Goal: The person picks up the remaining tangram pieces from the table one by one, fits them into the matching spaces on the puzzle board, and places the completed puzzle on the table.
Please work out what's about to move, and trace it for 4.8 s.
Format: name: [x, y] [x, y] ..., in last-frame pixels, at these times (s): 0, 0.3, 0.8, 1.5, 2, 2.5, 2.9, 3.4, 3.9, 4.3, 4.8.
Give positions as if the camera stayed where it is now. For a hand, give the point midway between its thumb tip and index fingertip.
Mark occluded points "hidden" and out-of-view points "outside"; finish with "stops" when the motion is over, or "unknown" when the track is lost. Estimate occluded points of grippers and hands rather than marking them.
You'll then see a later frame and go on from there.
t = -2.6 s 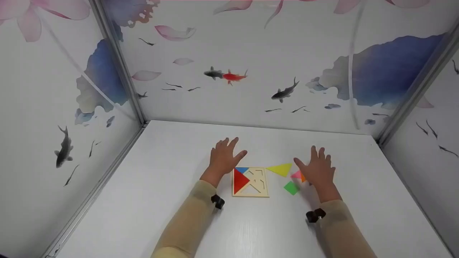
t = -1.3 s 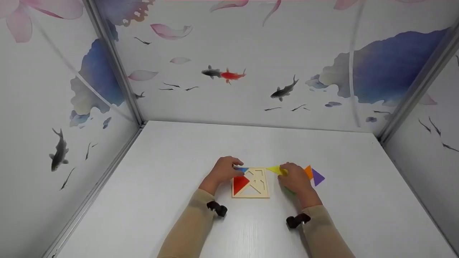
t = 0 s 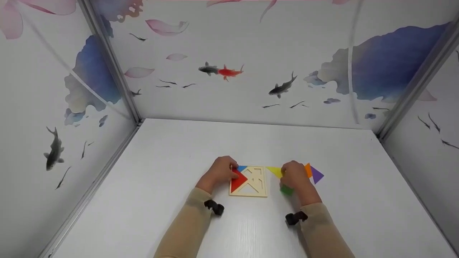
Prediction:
large yellow triangle tangram piece: [277, 171] [277, 171] [276, 170] [274, 170] [273, 172] [273, 172] [273, 169] [277, 166] [282, 158] [279, 160] [275, 162]
right hand: [284, 177] [284, 176] [285, 178] [281, 177] [281, 177] [281, 174] [283, 173] [286, 168] [289, 157] [285, 156] [281, 157]

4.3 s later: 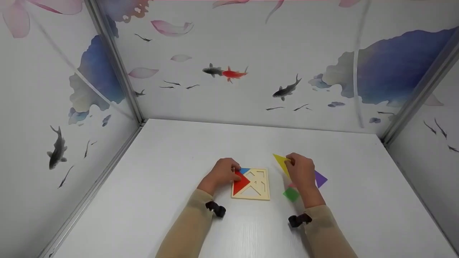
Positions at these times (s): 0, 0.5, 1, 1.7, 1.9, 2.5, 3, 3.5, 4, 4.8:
large yellow triangle tangram piece: [283, 163] [279, 165] [270, 170] [259, 176] [257, 179] [255, 186] [254, 188] [253, 190] [252, 192] [251, 193]
right hand: [288, 159] [285, 160] [275, 165] [264, 170] [262, 173] [260, 179] [257, 182] [256, 184] [255, 186] [253, 187]

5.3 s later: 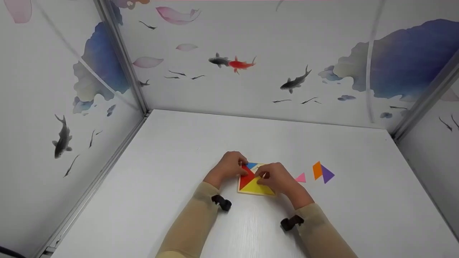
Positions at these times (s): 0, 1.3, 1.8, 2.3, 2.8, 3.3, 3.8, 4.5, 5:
left hand: [252, 168] [252, 168] [251, 168] [251, 168] [255, 169] [257, 176] stops
right hand: [259, 180] [259, 182] [259, 182] [259, 182] [265, 178] [267, 174] [267, 175] [272, 168] [284, 162]

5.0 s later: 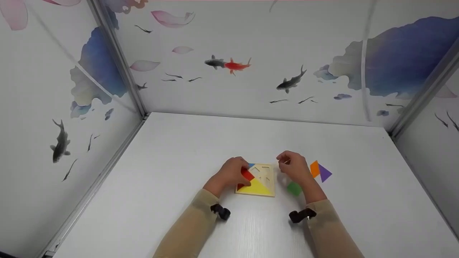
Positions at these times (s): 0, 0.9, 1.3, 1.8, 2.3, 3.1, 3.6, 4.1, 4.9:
right hand: [281, 162] [301, 160] [308, 159] [313, 159] [318, 159] [317, 167] [316, 168] [316, 169] [313, 173]

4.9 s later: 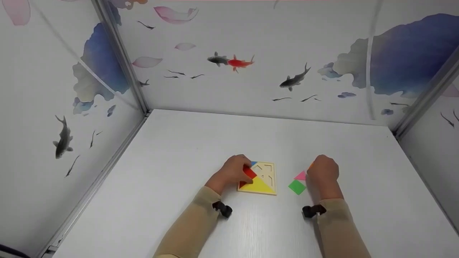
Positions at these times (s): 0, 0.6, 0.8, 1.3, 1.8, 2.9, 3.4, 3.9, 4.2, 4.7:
orange parallelogram tangram piece: [310, 168] [311, 166] [311, 165] [312, 163] [313, 162] [316, 164] [310, 165] [305, 167] [302, 166] [298, 166]
right hand: [316, 172] [314, 172] [315, 172] [314, 169] [319, 166] [319, 159] [314, 160] [310, 162] [308, 162] [303, 162]

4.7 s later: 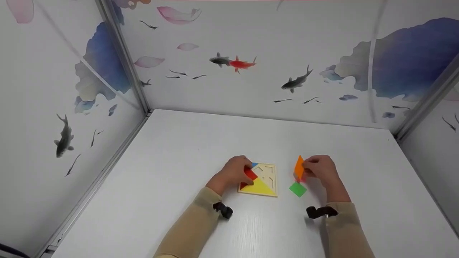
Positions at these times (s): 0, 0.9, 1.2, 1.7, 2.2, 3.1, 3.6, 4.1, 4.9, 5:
orange parallelogram tangram piece: [299, 168] [294, 169] [292, 170] [288, 172] [285, 173] [281, 175] [279, 176] [277, 176] [273, 177] [273, 177]
right hand: [304, 164] [299, 166] [297, 166] [292, 167] [289, 169] [285, 171] [283, 172] [282, 172] [278, 173] [277, 174]

